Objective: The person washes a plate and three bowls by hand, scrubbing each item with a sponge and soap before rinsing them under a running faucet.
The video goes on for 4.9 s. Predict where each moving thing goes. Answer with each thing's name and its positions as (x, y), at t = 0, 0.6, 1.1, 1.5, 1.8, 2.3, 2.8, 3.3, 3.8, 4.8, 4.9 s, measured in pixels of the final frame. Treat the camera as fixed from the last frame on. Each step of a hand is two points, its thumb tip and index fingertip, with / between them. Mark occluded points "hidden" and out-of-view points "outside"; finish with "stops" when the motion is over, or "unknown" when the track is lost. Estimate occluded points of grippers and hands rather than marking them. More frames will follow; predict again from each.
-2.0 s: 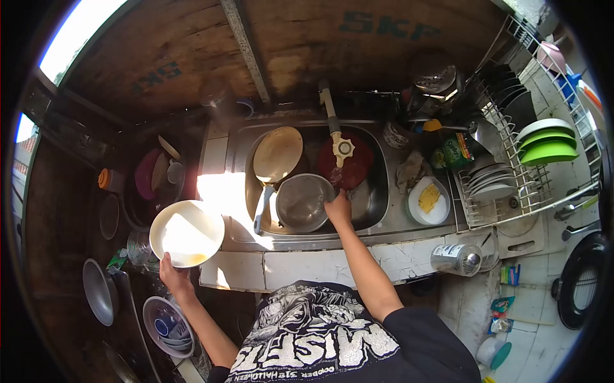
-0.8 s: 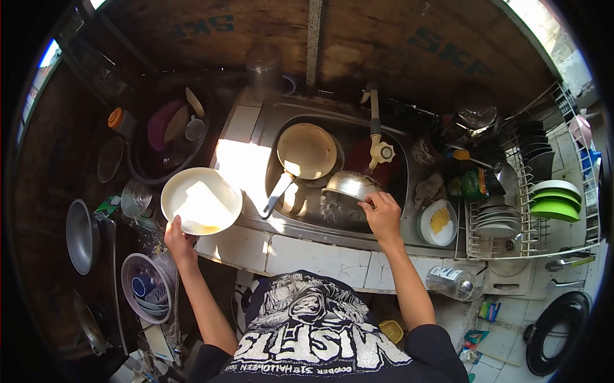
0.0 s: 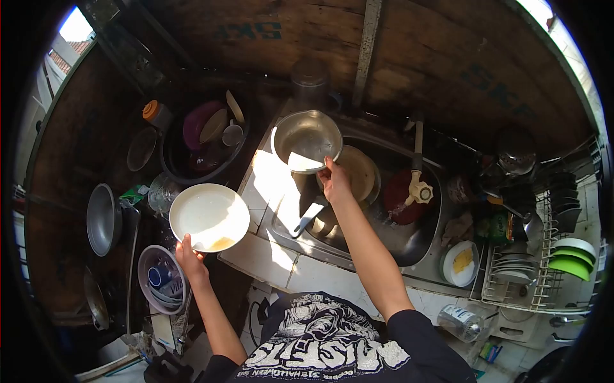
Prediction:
white deep plate: (209, 217) (238, 218) (337, 238) (337, 242) (335, 241) (336, 237) (340, 235) (349, 219) (360, 219) (358, 245) (367, 250)
yellow sponge: (462, 260) (462, 260) (477, 258) hidden hidden hidden (475, 261) (340, 253) (332, 246) (348, 227) (327, 221)
left hand: (185, 235)/(188, 232) (198, 232)/(205, 221) (307, 232)/(310, 225) (309, 237)/(311, 230) (306, 236)/(308, 229) (305, 232)/(308, 226) (306, 229)/(311, 222) (305, 212)/(312, 201) (316, 204)/(324, 190) (314, 231)/(322, 212) (320, 235)/(325, 217)
right hand: (326, 156)/(326, 159) (359, 215)/(355, 216) (468, 250)/(467, 250) (463, 257)/(470, 252) (470, 255)/(468, 258) (470, 256)/(469, 259) (485, 248)/(479, 248) (351, 261)/(340, 253) (347, 252)/(339, 245) (357, 230)/(363, 226) (338, 233)/(345, 224)

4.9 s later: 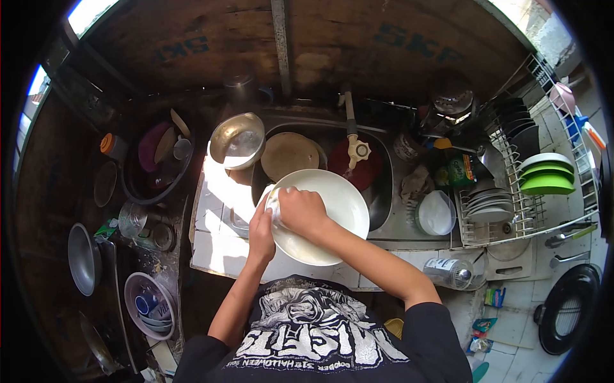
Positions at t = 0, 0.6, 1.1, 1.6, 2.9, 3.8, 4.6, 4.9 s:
white deep plate: (319, 216) (299, 191) (278, 189) (261, 194) (296, 224) (283, 203) (280, 189) (279, 189)
yellow sponge: (273, 198) (264, 182) (288, 163) (295, 178) (250, 214) (268, 221) (281, 243) (305, 238)
left hand: (267, 211)/(270, 195) (242, 198)/(244, 173) (223, 204)/(222, 175) (205, 207)/(210, 178) (243, 210)/(251, 188) (233, 211)/(233, 180) (224, 201)/(223, 168) (226, 202)/(224, 171)
right hand: (286, 206)/(291, 197) (274, 194)/(265, 182) (291, 183)/(285, 155) (303, 187)/(301, 184) (265, 218)/(257, 206) (284, 223)/(279, 214) (293, 249)/(276, 236) (307, 244)/(308, 230)

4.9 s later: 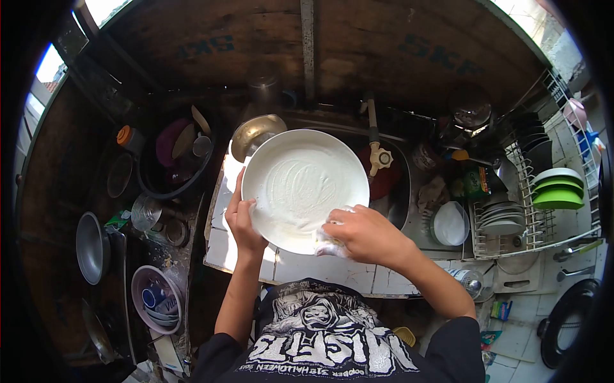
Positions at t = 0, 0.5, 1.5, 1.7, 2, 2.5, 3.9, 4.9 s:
white deep plate: (305, 191) (329, 206) (319, 201) (322, 200) (320, 194) (320, 188) (332, 164) (294, 117)
yellow sponge: (328, 241) (316, 154) (324, 181) (298, 222) (303, 222) (377, 183) (328, 115) (354, 123)
left hand: (252, 201)/(250, 170) (275, 206)/(275, 172) (270, 204)/(271, 178) (274, 199)/(272, 171) (272, 193)/(272, 167) (274, 192)/(269, 165) (319, 184)/(316, 144) (236, 142)/(232, 120)
right hand: (330, 248)/(332, 233) (328, 164)/(324, 157) (338, 193)/(333, 185) (314, 231)/(303, 220) (308, 226)/(306, 211) (361, 186)/(364, 185) (324, 112)/(318, 96) (353, 129)/(352, 114)

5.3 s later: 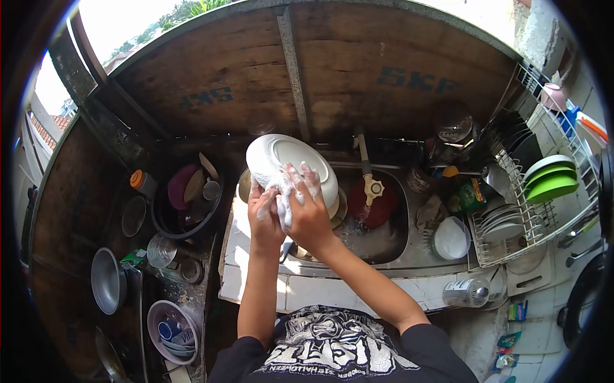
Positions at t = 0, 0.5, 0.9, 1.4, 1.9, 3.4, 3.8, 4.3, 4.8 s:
white deep plate: (292, 176) (274, 187) (288, 208) (300, 209) (314, 225) (317, 226) (293, 210) (314, 232) (284, 184)
yellow sponge: (286, 190) (328, 178) (331, 164) (306, 209) (329, 171) (294, 208) (312, 224) (320, 190) (327, 220)
left hand: (270, 190)/(264, 167) (215, 210)/(225, 191) (236, 219)/(245, 200) (265, 225)/(263, 195) (285, 238)/(279, 205) (276, 240)/(272, 206) (269, 232)/(261, 199) (286, 249)/(285, 210) (252, 220)/(243, 187)
right hand: (286, 201)/(287, 183) (326, 186)/(326, 165) (324, 168)/(324, 155) (311, 230)/(300, 207) (329, 173)/(327, 166) (299, 222)/(290, 203) (307, 223)/(315, 200) (319, 190)/(316, 178) (326, 220)/(324, 213)

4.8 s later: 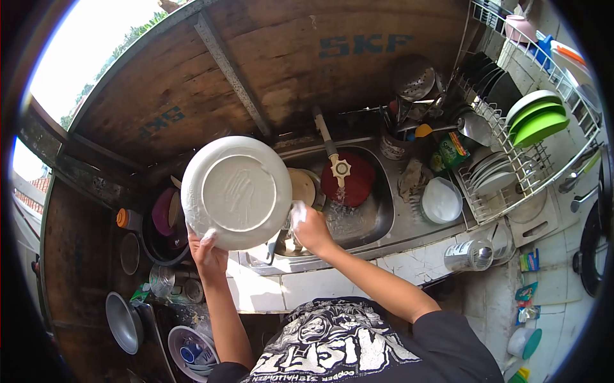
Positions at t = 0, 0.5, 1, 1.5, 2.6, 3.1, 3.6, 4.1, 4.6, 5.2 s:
white deep plate: (237, 192) (295, 221) (347, 217) (359, 200) (330, 184) (295, 196) (292, 201) (332, 211) (370, 197) (385, 187)
yellow sponge: (296, 214) (426, 213) (442, 202) stops
left hand: (213, 237)/(199, 206) (270, 240)/(267, 224) (320, 228)/(318, 227) (337, 209)/(335, 202) (314, 178)/(297, 164) (272, 189)/(260, 178) (273, 201)/(257, 182) (311, 210)/(296, 197) (340, 190)/(339, 187) (348, 178)/(355, 182)
right hand: (293, 215)/(291, 209) (428, 191)/(426, 188) (381, 198)/(387, 191) (382, 186)/(387, 183) (360, 180)/(362, 178) (329, 180)/(334, 178) (347, 172)/(336, 170) (363, 195)/(358, 194) (401, 187)/(397, 184) (409, 187)/(408, 182)

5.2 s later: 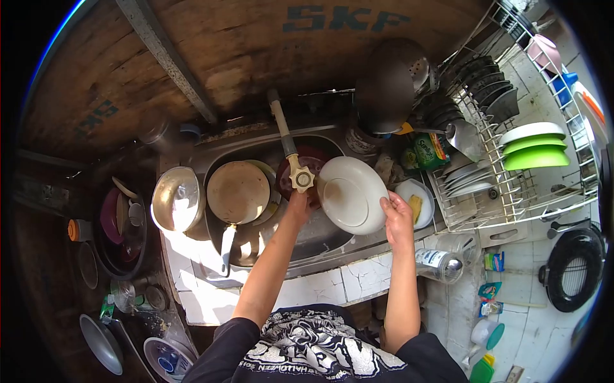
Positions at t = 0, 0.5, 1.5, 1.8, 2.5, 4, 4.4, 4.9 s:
white deep plate: (353, 195) (351, 236) (295, 192) (278, 199) (317, 211) (302, 207) (301, 212) (298, 216)
left hand: (308, 178)/(316, 179) (322, 206)/(328, 206) (261, 190)/(258, 177) (242, 196)/(242, 184) (272, 206)/(275, 195) (260, 204)/(263, 193) (259, 210)/(261, 197) (257, 215)/(258, 203)
right hand: (382, 199)/(380, 191) (347, 275)/(345, 270) (331, 197)/(327, 192) (313, 208)/(306, 205) (356, 220)/(350, 216) (341, 216)/(338, 209) (339, 220)/(336, 213) (337, 223)/(333, 216)

